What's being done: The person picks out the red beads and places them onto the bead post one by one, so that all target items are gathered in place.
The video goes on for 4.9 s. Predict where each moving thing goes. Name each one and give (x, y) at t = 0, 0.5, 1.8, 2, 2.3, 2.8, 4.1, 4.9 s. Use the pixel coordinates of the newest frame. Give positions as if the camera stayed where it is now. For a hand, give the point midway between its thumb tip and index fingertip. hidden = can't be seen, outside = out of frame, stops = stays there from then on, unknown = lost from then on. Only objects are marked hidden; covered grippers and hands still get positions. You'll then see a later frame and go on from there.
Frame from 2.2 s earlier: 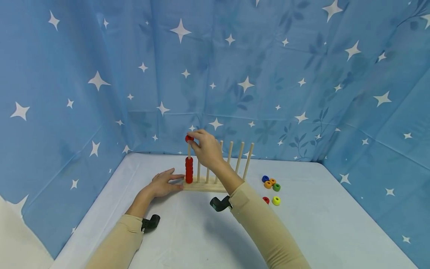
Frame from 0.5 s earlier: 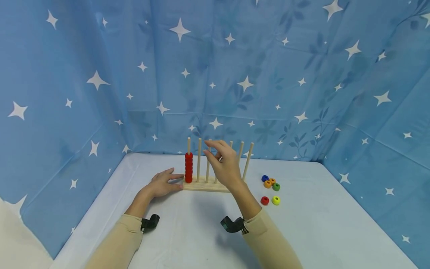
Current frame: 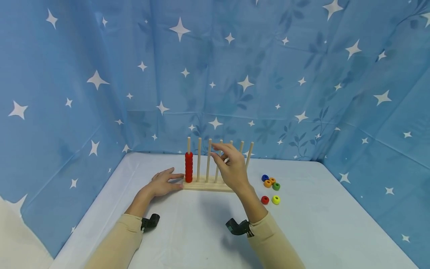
right hand: (214, 150) (220, 149) (254, 143) (257, 144) (261, 145) (265, 154) (265, 185) (267, 198)

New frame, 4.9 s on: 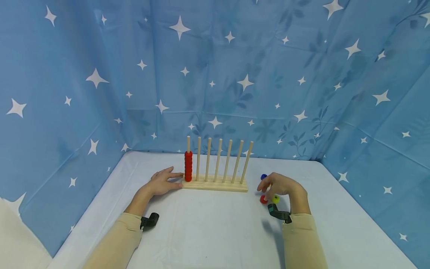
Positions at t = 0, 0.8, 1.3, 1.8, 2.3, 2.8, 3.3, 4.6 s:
red wooden bead: (264, 199) (262, 196) (261, 193) (260, 181) (257, 175) (255, 171) (248, 164) (226, 158)
right hand: (266, 197) (266, 199) (265, 197) (261, 184) (259, 177) (256, 173) (249, 166) (227, 160)

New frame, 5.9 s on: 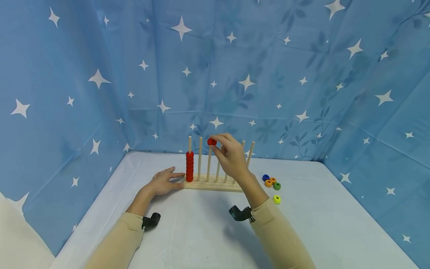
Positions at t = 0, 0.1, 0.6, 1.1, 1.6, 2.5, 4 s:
red wooden bead: (212, 142) (211, 140) (203, 137) (199, 135) (193, 136) (190, 136) (189, 149)
right hand: (213, 142) (212, 140) (205, 136) (200, 135) (194, 135) (190, 135) (190, 139)

